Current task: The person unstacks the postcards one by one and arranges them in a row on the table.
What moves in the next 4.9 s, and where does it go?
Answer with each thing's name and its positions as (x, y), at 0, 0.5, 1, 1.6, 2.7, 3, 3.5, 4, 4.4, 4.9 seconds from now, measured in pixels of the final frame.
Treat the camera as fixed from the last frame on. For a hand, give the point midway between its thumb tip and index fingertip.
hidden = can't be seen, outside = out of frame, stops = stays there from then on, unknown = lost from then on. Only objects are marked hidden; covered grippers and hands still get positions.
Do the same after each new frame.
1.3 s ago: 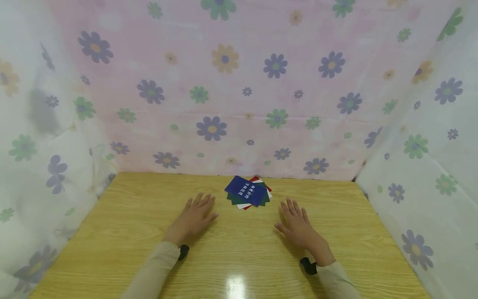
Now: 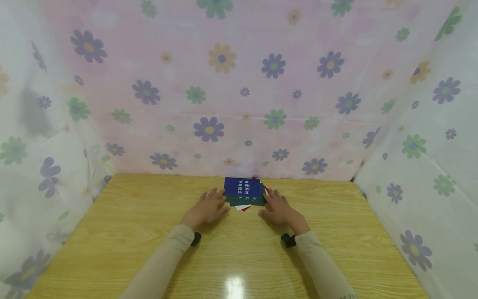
blue postcard with white text: (243, 188) (243, 187) (243, 193) (243, 193) (244, 194) (244, 195) (244, 195) (244, 203) (239, 214) (237, 229)
left hand: (223, 203) (221, 192) (221, 198) (222, 194) (222, 195) (223, 196) (222, 196) (219, 202) (215, 214) (213, 228)
right hand: (257, 202) (254, 191) (253, 196) (253, 193) (255, 195) (256, 194) (256, 194) (256, 202) (255, 214) (252, 229)

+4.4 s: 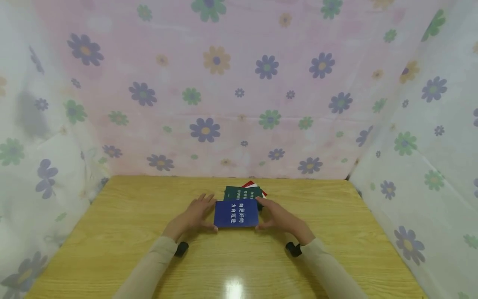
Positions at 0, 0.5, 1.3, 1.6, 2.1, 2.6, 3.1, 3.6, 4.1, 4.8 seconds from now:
blue postcard with white text: (236, 213) (234, 228) (231, 222) (233, 224) (240, 226) stops
green postcard with three lines of text: (243, 195) (243, 195) (243, 195) (243, 195) (243, 195) (243, 195) (243, 195) (243, 195) (243, 195) (241, 181)
left hand: (212, 214) (210, 228) (207, 222) (209, 224) (216, 225) (215, 225) unknown
right hand: (251, 213) (249, 228) (245, 222) (247, 223) (253, 226) (255, 225) (255, 225) (256, 219) (257, 206) (254, 194)

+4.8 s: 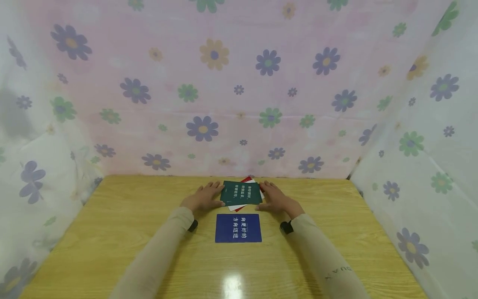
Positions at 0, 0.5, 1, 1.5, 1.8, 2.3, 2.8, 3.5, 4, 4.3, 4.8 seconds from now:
green postcard with three lines of text: (241, 193) (242, 194) (242, 194) (241, 193) (241, 194) (240, 198) (244, 202) (253, 215) (261, 223) (265, 228) (273, 231)
left hand: (220, 193) (221, 194) (221, 194) (219, 191) (217, 195) (217, 197) (220, 202) (228, 213) (235, 222) (240, 226) (248, 230)

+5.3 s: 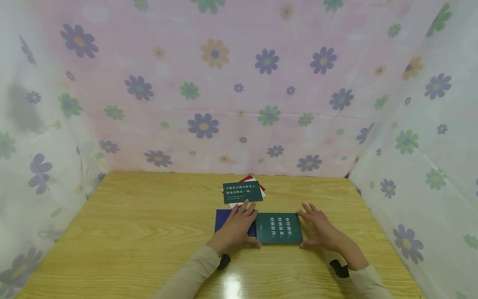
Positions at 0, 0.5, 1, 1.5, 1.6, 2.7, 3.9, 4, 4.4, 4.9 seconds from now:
left hand: (256, 228) (261, 224) (257, 223) (257, 223) (258, 223) (234, 216) (217, 191) (217, 190) (221, 192) (222, 193)
right hand: (293, 229) (297, 225) (294, 225) (294, 225) (294, 225) (273, 223) (254, 191) stops

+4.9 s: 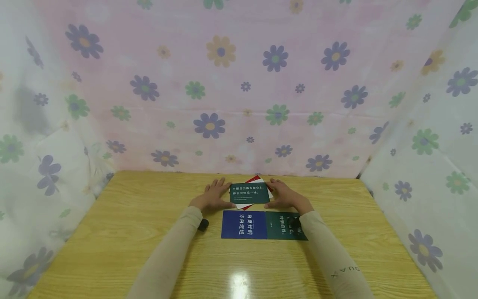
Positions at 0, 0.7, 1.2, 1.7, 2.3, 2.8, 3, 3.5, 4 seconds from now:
green postcard with two lines of text: (249, 194) (249, 194) (248, 194) (248, 194) (248, 193) (247, 192) (247, 192) (244, 201) (237, 211)
left hand: (229, 194) (228, 194) (228, 193) (227, 194) (227, 193) (225, 192) (224, 192) (219, 199) (212, 209)

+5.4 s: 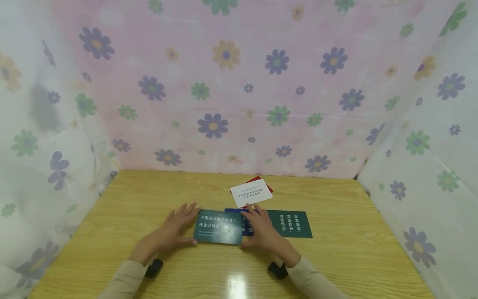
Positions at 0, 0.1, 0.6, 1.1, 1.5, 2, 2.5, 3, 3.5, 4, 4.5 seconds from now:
green postcard with two lines of text: (219, 227) (217, 226) (208, 222) (200, 220) (199, 218) (200, 206) (202, 206) (209, 212) stops
left hand: (194, 225) (193, 224) (184, 221) (178, 219) (177, 218) (177, 218) (178, 218) (179, 220) (192, 222) (212, 215) (230, 204)
right hand: (234, 229) (233, 228) (224, 223) (217, 221) (216, 221) (216, 220) (217, 220) (220, 220) (234, 222) (254, 213) (263, 198)

